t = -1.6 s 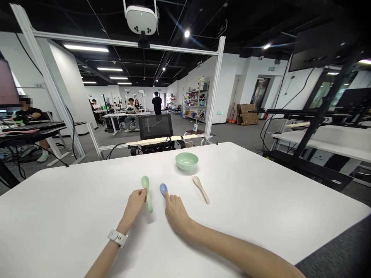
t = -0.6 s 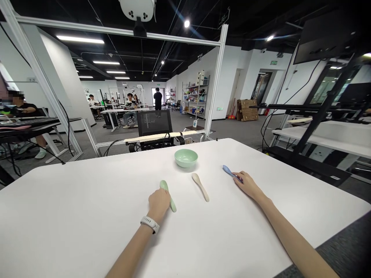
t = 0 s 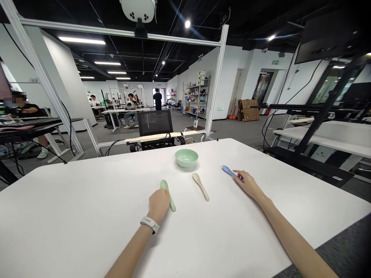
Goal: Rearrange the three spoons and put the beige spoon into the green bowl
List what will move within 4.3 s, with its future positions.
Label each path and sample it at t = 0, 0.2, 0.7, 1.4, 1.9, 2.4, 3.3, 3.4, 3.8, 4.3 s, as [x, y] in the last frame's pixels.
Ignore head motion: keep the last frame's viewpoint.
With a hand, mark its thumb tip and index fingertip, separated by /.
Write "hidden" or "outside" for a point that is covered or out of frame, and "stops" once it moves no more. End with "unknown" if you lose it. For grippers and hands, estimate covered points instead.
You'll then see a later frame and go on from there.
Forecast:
beige spoon: [201, 186] [201, 186] [201, 186] [201, 186] [201, 186] [201, 186] [201, 186] [201, 186] [201, 186] [200, 160]
left hand: [165, 189]/[166, 197] [165, 189]/[166, 198] [164, 189]/[165, 197] [172, 193]/[166, 196] [172, 194]/[166, 194] [138, 186]/[139, 191] [98, 205]/[98, 198] stops
right hand: [232, 175]/[231, 173] [232, 175]/[232, 173] [233, 175]/[232, 175] [234, 175]/[233, 175] [235, 176]/[233, 175] [229, 170]/[226, 166] [206, 178]/[204, 172] [206, 178]/[204, 172] [204, 179]/[203, 177] [201, 164]/[200, 164]

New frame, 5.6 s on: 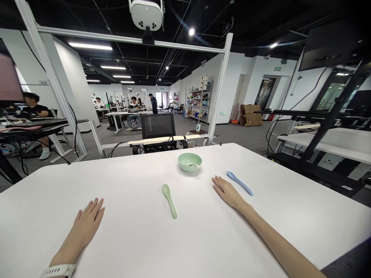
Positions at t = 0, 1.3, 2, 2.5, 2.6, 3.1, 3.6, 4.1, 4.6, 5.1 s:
blue spoon: [239, 182] [239, 182] [239, 182] [239, 182] [235, 181] [205, 188] stops
beige spoon: [194, 164] [190, 164] [227, 182] [233, 186] [233, 186] [233, 186] [233, 186] [233, 186] [233, 182] [236, 180]
right hand: [214, 185]/[211, 179] [191, 164]/[191, 165] [228, 183]/[226, 180] [238, 181]/[239, 181] [236, 180]/[238, 184] [205, 188]/[209, 197] [201, 188]/[209, 198] [214, 182]/[215, 182] [233, 179]/[236, 185] [236, 179]/[239, 184]

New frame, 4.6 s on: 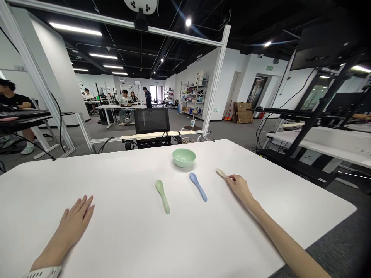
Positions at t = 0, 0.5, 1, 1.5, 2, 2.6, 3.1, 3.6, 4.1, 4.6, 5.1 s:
right hand: [225, 174]/[227, 180] [228, 174]/[231, 179] [228, 175]/[231, 179] [229, 175]/[231, 179] [222, 173]/[222, 169] [165, 215]/[160, 193] [165, 215]/[160, 194] [165, 215]/[160, 194] [202, 174]/[199, 168] [204, 178]/[202, 173] [204, 178]/[202, 173]

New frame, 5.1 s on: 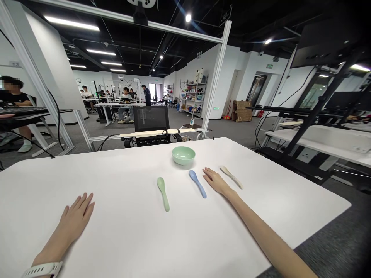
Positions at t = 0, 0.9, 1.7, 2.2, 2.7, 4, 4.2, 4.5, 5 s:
beige spoon: [231, 176] [228, 173] [183, 157] [187, 158] [187, 158] [185, 157] [184, 157] [185, 157] [202, 150]
right hand: [204, 175]/[202, 171] [225, 172]/[228, 175] [183, 159]/[186, 158] [190, 150]/[189, 149] [205, 176]/[202, 171] [184, 156]/[184, 156] [185, 157]/[184, 157] [185, 156]/[187, 156] [202, 151]/[202, 151]

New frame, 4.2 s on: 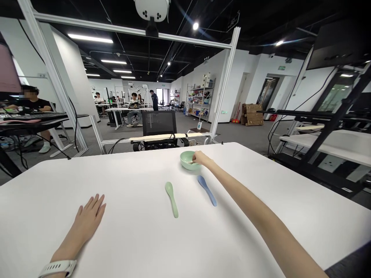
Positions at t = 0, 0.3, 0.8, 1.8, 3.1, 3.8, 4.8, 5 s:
green spoon: [172, 198] [172, 198] [172, 198] [172, 198] [171, 195] [205, 188] stops
blue spoon: [207, 190] [207, 190] [207, 190] [207, 190] [153, 199] [172, 199] stops
beige spoon: [192, 162] [193, 161] [212, 155] [238, 179] [242, 182] stops
left hand: [102, 205]/[102, 196] [102, 204]/[102, 196] [102, 204]/[102, 196] [102, 205]/[103, 196] [156, 189]/[153, 201] [168, 191]/[168, 198] [171, 190]/[169, 200] [172, 191]/[170, 203]
right hand: [194, 162]/[192, 161] [194, 161]/[195, 161] [211, 156]/[211, 156] [236, 178]/[238, 181] [171, 200]/[171, 197] [207, 194]/[209, 192] [203, 191]/[207, 191] [204, 192]/[208, 192]

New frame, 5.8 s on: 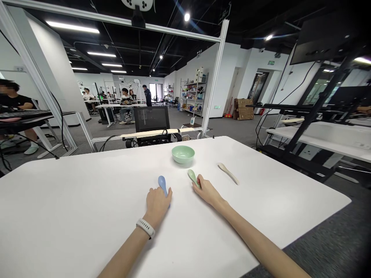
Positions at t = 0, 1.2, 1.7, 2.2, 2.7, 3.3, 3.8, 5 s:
beige spoon: [228, 172] [228, 172] [228, 172] [228, 172] [228, 172] [228, 172] [228, 172] [193, 150]
left hand: [168, 191]/[164, 192] [171, 207]/[173, 191] [170, 206]/[172, 190] [170, 206]/[172, 191] [171, 206]/[171, 189] [90, 199]/[88, 188] [87, 207]/[86, 196] [88, 207]/[85, 198]
right hand: [194, 182]/[198, 184] [196, 183]/[193, 186] [197, 183]/[193, 181] [197, 183]/[193, 178] [196, 182]/[194, 177] [202, 173]/[200, 167] [202, 174]/[199, 170] [194, 149]/[194, 152]

